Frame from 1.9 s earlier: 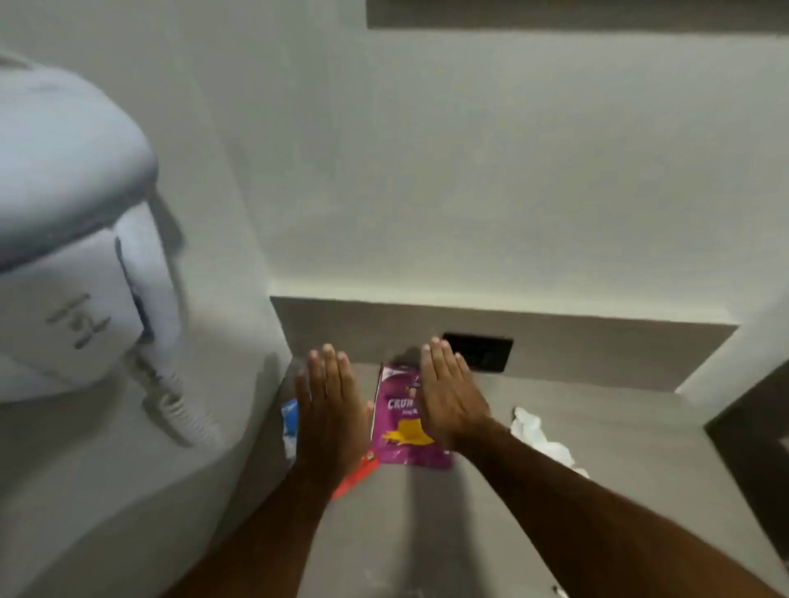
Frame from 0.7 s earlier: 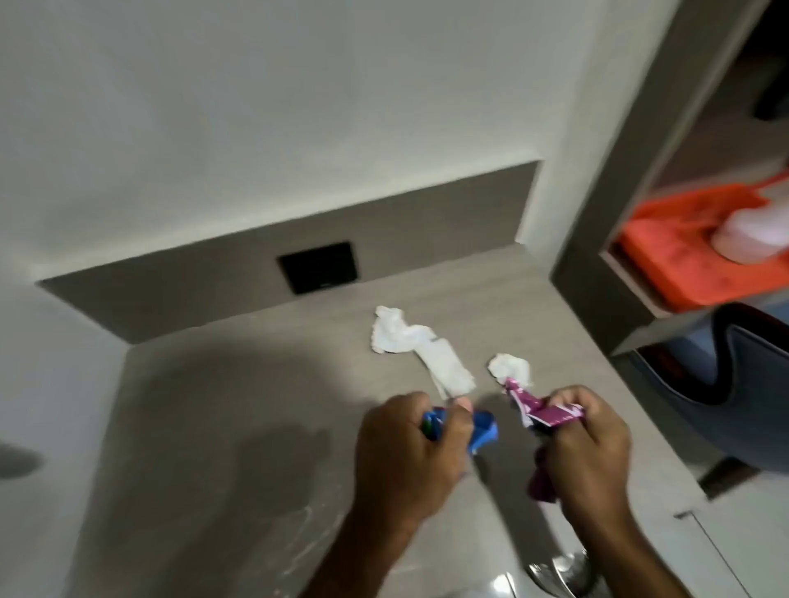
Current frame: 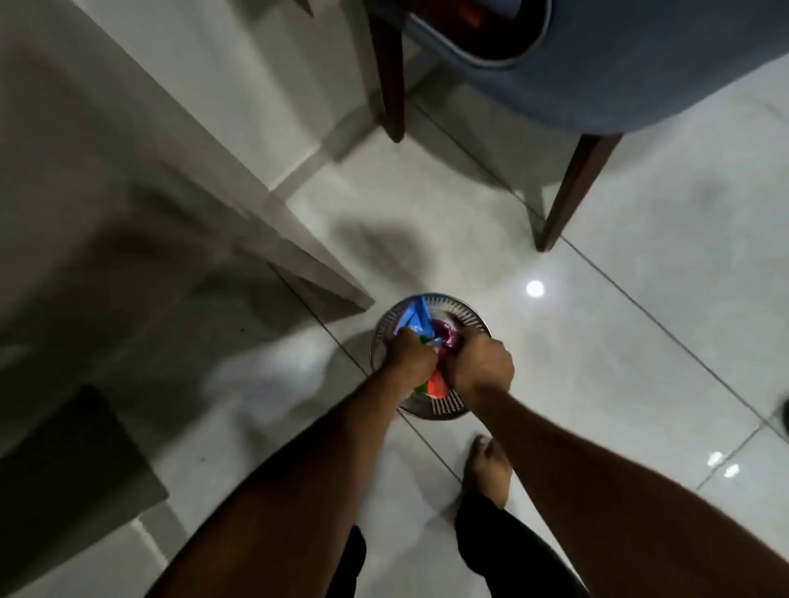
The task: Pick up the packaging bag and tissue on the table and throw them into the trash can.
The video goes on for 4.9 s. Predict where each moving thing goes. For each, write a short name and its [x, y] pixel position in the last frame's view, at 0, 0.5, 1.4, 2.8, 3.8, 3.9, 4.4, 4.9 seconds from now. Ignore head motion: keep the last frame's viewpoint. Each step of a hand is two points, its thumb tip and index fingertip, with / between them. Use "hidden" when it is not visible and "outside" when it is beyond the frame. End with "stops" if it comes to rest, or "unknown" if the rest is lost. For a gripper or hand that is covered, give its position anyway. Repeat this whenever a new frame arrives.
blue snack bag: [418, 323] [411, 324] [404, 352] stops
purple snack bag: [445, 337] [442, 345] [444, 353] stops
long white tissue: outside outside outside [421, 367] [425, 332] stops
right hand: [448, 345]/[457, 335] [447, 351]/[443, 349] unknown

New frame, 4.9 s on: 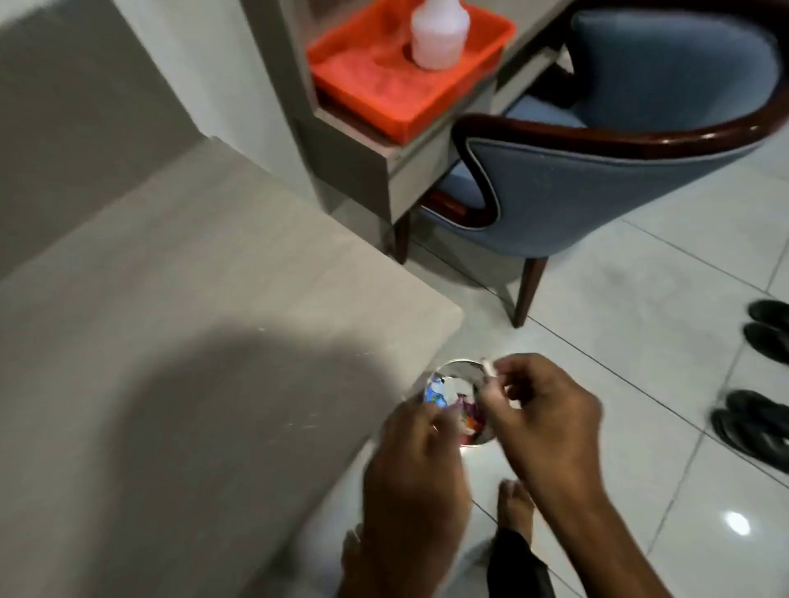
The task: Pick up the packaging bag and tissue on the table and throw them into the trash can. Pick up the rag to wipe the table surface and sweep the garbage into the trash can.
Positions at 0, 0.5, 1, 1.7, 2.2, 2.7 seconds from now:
orange-pink rag: [370, 83] [370, 83] [370, 83] [370, 83] [347, 62] [406, 14]
left hand: [447, 434]/[452, 415] [466, 404]/[459, 396] [528, 390]/[496, 342] [307, 173]/[253, 155] [315, 176]/[254, 162] [325, 170]/[274, 138]
right hand: [486, 385]/[487, 370] [496, 407]/[502, 399] [542, 365]/[543, 347] [399, 43]/[402, 23] [357, 84]/[363, 73] [445, 35]/[431, 11]

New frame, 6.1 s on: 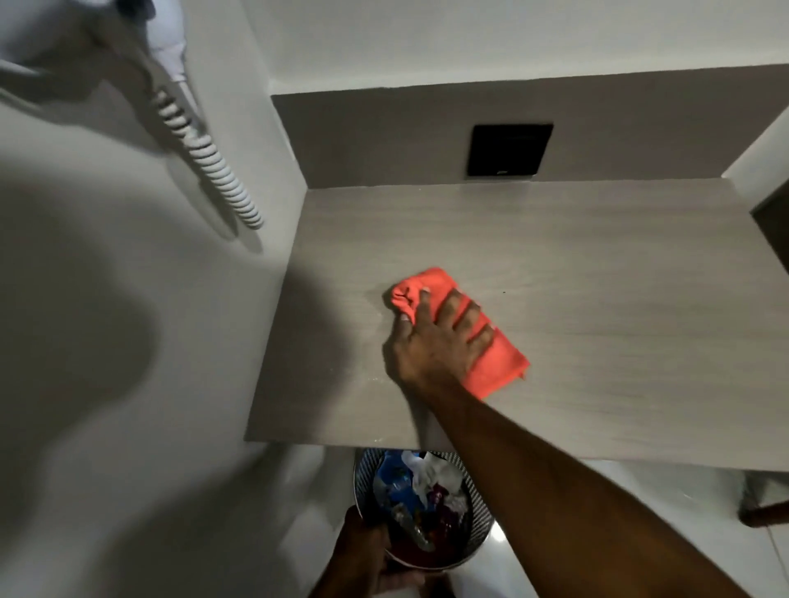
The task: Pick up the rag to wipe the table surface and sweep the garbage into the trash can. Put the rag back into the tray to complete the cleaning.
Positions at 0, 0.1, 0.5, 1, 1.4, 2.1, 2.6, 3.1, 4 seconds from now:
orange-pink rag: [460, 330] [410, 317] [381, 396] [526, 507] outside [745, 588] outside outside outside
perforated metal trash can: hidden [415, 506] [411, 522] [479, 558] [556, 571] [654, 552] outside hidden hidden
right hand: [404, 322]/[429, 297] [361, 322]/[374, 295] [369, 457]/[339, 421] [500, 568]/[474, 517] outside/[630, 592] [752, 589]/[745, 564] outside outside outside

